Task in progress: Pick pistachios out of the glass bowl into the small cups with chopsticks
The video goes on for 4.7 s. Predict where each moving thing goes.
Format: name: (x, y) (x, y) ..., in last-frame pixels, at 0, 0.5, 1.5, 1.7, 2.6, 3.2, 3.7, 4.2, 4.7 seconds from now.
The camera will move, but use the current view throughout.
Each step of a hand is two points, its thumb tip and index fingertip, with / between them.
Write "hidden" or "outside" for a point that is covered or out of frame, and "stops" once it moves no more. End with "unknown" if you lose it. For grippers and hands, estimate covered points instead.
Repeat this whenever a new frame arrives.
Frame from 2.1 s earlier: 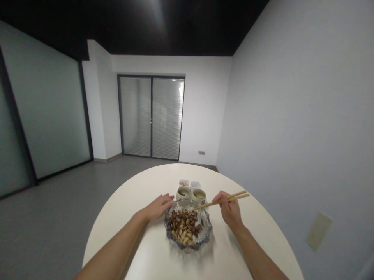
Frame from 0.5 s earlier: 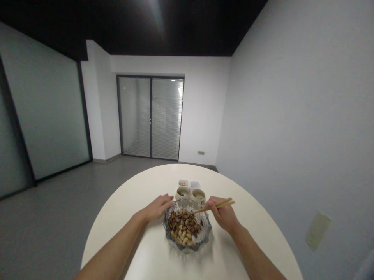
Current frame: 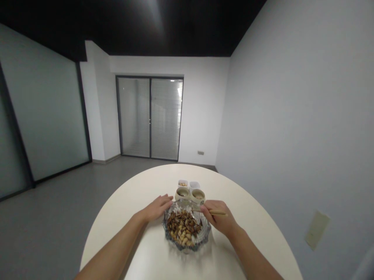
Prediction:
pair of wooden chopsticks: (210, 212) (224, 198) (214, 192) (217, 193) (213, 201) (215, 201) (216, 200) (215, 201) (220, 199)
right hand: (200, 206)/(206, 219) (221, 190)/(212, 197) (211, 186)/(205, 190) (212, 187)/(206, 190) (209, 192)/(205, 205) (211, 191)/(206, 205) (216, 190)/(208, 204) (211, 191)/(207, 205) (218, 190)/(210, 202)

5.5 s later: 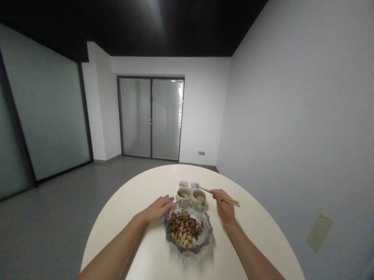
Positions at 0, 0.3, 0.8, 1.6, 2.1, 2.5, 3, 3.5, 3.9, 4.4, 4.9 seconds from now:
pair of wooden chopsticks: (219, 195) (219, 195) (213, 206) (204, 211) (199, 214) (203, 211) (207, 208) (225, 196) (220, 193) (220, 193) (224, 203)
right hand: (215, 191)/(209, 193) (216, 190)/(210, 193) (212, 197)/(204, 207) (202, 202)/(197, 213) (193, 208)/(191, 218) (199, 203)/(196, 214) (203, 200)/(197, 210) (222, 189)/(214, 193) (217, 187)/(212, 191) (218, 187)/(213, 190) (225, 190)/(218, 206)

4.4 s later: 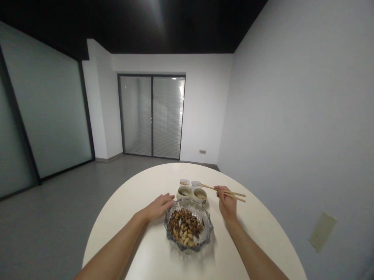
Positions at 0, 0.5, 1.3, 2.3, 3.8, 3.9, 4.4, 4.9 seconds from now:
pair of wooden chopsticks: (221, 191) (225, 202) (217, 201) (229, 195) (213, 199) stops
right hand: (219, 186)/(214, 188) (226, 189)/(219, 205) (214, 192)/(208, 203) (227, 188)/(219, 193) (214, 189)/(207, 200) stops

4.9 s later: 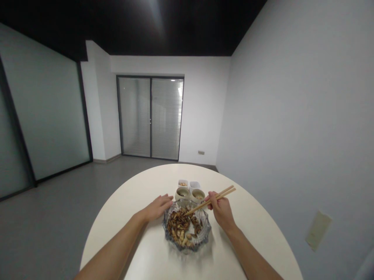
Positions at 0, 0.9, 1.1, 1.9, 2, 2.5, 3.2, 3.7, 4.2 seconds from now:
pair of wooden chopsticks: (210, 201) (211, 201) (216, 199) (222, 193) (222, 194) (211, 192) (215, 194) (217, 191) (206, 200)
right hand: (210, 191)/(203, 202) (210, 190)/(204, 203) (216, 189)/(208, 200) (221, 186)/(214, 192) (220, 186)/(214, 193) (207, 186)/(205, 190) (210, 188)/(208, 194) (212, 186)/(210, 191) (202, 193)/(201, 201)

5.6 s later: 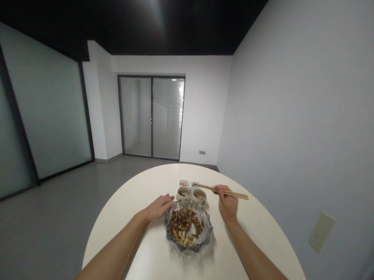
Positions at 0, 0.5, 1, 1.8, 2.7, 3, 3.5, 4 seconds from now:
pair of wooden chopsticks: (221, 191) (220, 191) (212, 208) (216, 200) (229, 192) (223, 194) (205, 208) (208, 207)
pistachio: hidden hidden (190, 236) (189, 216) (199, 198) hidden hidden hidden
right hand: (218, 185)/(214, 188) (217, 185)/(213, 190) (209, 194)/(205, 206) (216, 190)/(211, 199) (230, 184)/(224, 190) (225, 185)/(219, 193) (204, 196)/(202, 205) (208, 193)/(205, 200)

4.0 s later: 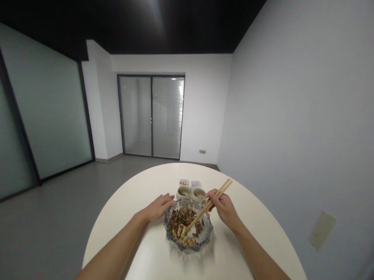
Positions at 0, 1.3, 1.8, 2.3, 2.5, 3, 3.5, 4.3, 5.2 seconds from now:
pair of wooden chopsticks: (208, 206) (205, 178) (210, 181) (210, 208) (212, 207) (212, 209) (214, 191) (207, 179) (206, 204)
pistachio: (183, 234) (184, 181) hidden hidden hidden hidden hidden hidden hidden
pistachio: hidden hidden hidden hidden hidden (189, 233) (187, 200) (185, 183) hidden
right hand: (208, 192)/(205, 199) (201, 172)/(200, 178) (207, 175)/(205, 181) (206, 199)/(205, 208) (207, 198)/(206, 208) (208, 198)/(207, 208) (212, 183)/(209, 190) (204, 173)/(201, 179) (204, 194)/(203, 202)

